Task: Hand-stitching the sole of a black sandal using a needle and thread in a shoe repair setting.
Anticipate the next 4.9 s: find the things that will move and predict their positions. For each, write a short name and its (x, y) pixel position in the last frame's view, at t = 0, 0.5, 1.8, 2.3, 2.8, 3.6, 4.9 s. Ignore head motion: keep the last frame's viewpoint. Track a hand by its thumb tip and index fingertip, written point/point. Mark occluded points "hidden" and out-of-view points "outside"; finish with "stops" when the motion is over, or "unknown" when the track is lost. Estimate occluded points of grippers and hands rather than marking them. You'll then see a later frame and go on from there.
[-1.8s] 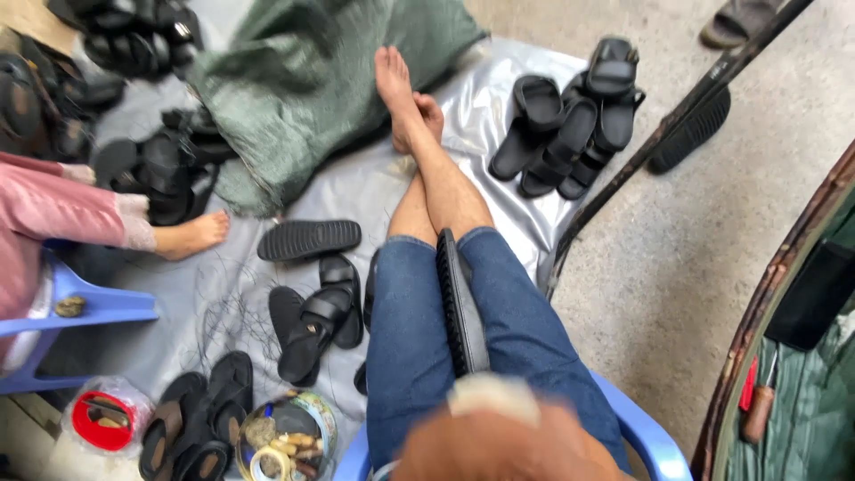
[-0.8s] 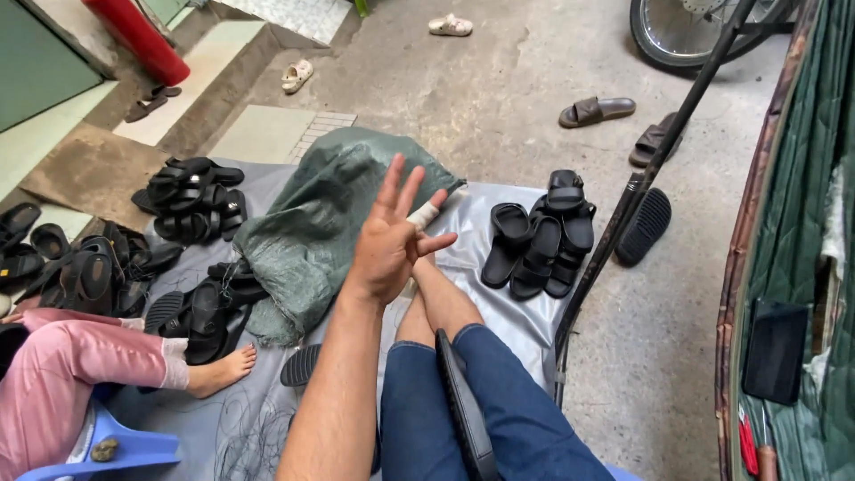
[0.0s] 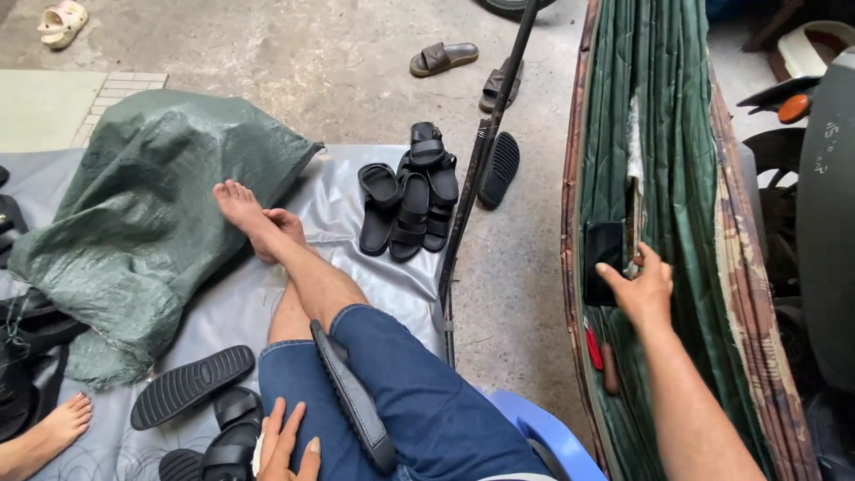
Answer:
wooden-handled stitching awl: (609, 363) (609, 363) (611, 363) (625, 335) (408, 464) (373, 391) (407, 377)
black smartphone: (604, 262) (608, 258) (594, 284) stops
right hand: (602, 268)/(640, 245) (583, 268)/(635, 243) (600, 349)/(611, 348) (626, 310)/(631, 309) (403, 476)/(399, 473) (364, 410)/(357, 415) (421, 395)/(405, 382)

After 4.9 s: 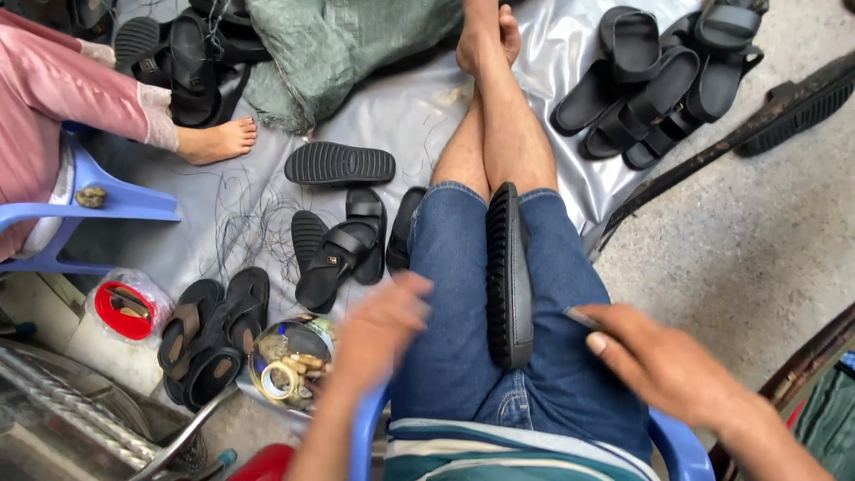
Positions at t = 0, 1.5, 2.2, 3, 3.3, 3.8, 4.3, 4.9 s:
black sandal with ribbed sole: (508, 275) (514, 295) (513, 295) (512, 294) (511, 291) (503, 286) (496, 289) (496, 289)
wooden-handled stitching awl: (594, 325) (559, 378) (564, 376) (566, 378) (568, 376) (553, 367) (536, 363) (529, 396)
left hand: (411, 318)/(419, 292) (515, 401)/(508, 333) (517, 396)/(514, 341) (520, 395)/(516, 341) (527, 391)/(520, 337) (524, 388)/(517, 334) (527, 437)/(495, 411) (493, 381)/(490, 377)
right hand: (594, 349)/(573, 318) (567, 397)/(536, 370) (574, 387)/(539, 367) (575, 390)/(535, 366) (573, 389)/(539, 361) (554, 373)/(534, 358) (530, 381)/(491, 335) (505, 418)/(482, 348)

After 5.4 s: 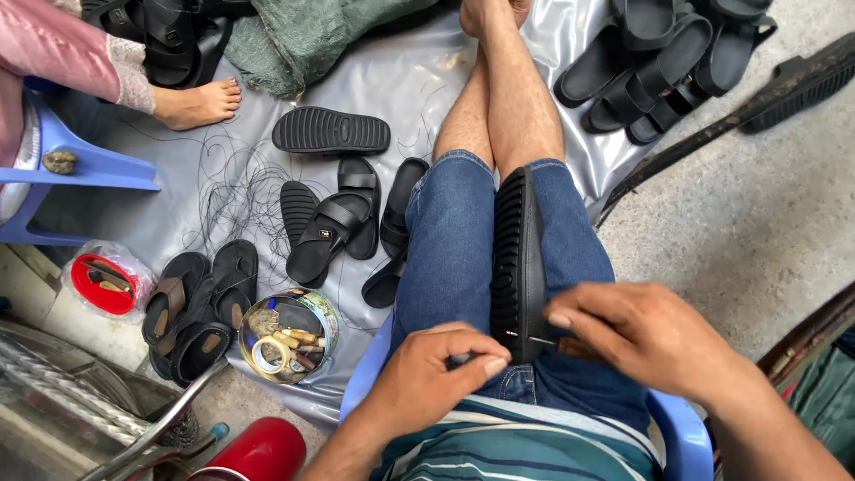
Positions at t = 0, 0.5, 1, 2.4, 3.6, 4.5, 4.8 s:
black sandal with ribbed sole: (517, 265) (517, 265) (520, 266) (524, 274) (509, 286) (522, 274) (520, 273)
wooden-handled stitching awl: (566, 345) (555, 342) (570, 352) (580, 70) (547, 88) (573, 347) (580, 371)
left hand: (501, 362)/(509, 358) (489, 332)/(486, 308) (490, 354)/(534, 318) (548, 369)/(506, 279) (446, 387)/(452, 378) (521, 384)/(512, 309) (526, 382)/(517, 312)
right hand: (554, 325)/(545, 320) (547, 359)/(530, 331) (592, 379)/(544, 338) (568, 101)/(588, 92) (535, 123)/(528, 116) (561, 356)/(555, 330) (559, 397)/(545, 351)

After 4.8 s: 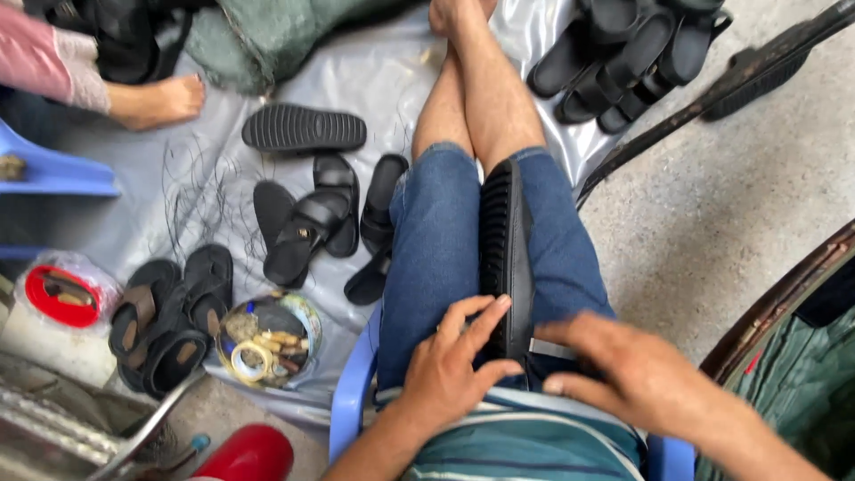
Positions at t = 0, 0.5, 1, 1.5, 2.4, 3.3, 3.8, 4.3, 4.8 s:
wooden-handled stitching awl: (568, 353) (556, 337) (556, 338) (552, 345) (542, 340) (555, 349) (594, 354) (557, 343) (563, 362)
left hand: (516, 367)/(505, 299) (513, 365)/(504, 317) (511, 364)/(504, 316) (509, 356)/(510, 309) (473, 355)/(477, 341) (480, 351)/(523, 315) (534, 346)/(538, 333) (520, 373)/(523, 362) (514, 364)/(516, 358)
right hand: (549, 379)/(533, 335) (564, 351)/(523, 328) (568, 350)/(522, 328) (553, 364)/(529, 326) (540, 352)/(523, 326) (564, 377)/(522, 334) (602, 365)/(563, 313) (542, 349)/(562, 351) unknown

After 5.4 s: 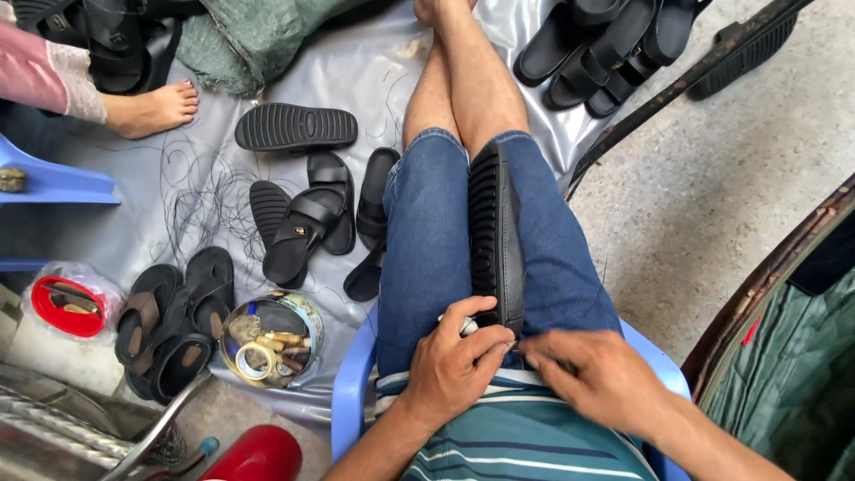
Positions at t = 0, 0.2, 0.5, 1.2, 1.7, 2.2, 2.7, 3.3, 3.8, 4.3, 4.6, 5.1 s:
wooden-handled stitching awl: (561, 361) (576, 352) (547, 289) (548, 288) (536, 291) (558, 323) (545, 307) (546, 308) (535, 311) (531, 307) (540, 312) (532, 308)
left hand: (505, 341)/(505, 335) (503, 340)/(505, 337) (500, 342)/(503, 337) (475, 381)/(484, 397) (477, 333)/(494, 299) (382, 292)/(374, 291) (506, 343)/(493, 317) (504, 342)/(492, 313) (499, 339)/(487, 314) (505, 337)/(496, 311) (509, 342)/(498, 314) (503, 341)/(491, 315)
right hand: (532, 358)/(521, 349) (542, 347)/(531, 339) (524, 291)/(521, 282) (525, 287)/(522, 275) (512, 291)/(514, 284) (559, 349)/(528, 318) (557, 317)/(512, 301) (559, 318)/(511, 299) (542, 319)/(509, 303) (527, 306)/(511, 297) (546, 318)/(516, 299) (540, 314)/(509, 299)

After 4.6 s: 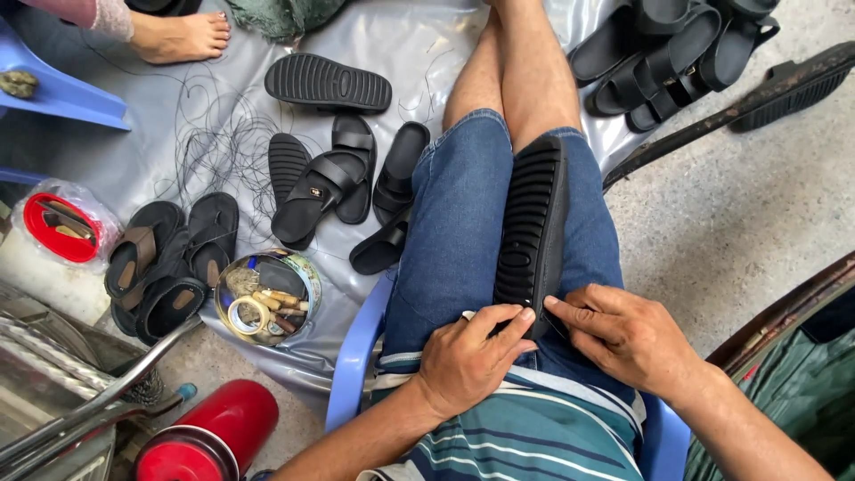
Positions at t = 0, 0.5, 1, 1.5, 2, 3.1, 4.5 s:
wooden-handled stitching awl: (569, 317) (562, 312) (568, 315) (562, 315) (609, 318) hidden (611, 298)
left hand: (533, 341)/(530, 312) (527, 339)/(523, 311) (466, 332)/(475, 330) (504, 312)/(519, 287) (501, 309)/(544, 278) (527, 356)/(530, 353) (378, 247)/(394, 245)
right hand: (573, 323)/(546, 300) (568, 318)/(540, 298) (567, 325)/(542, 301) (560, 327)/(537, 299) (629, 344)/(588, 297) (691, 317)/(678, 302) (609, 330)/(584, 284)

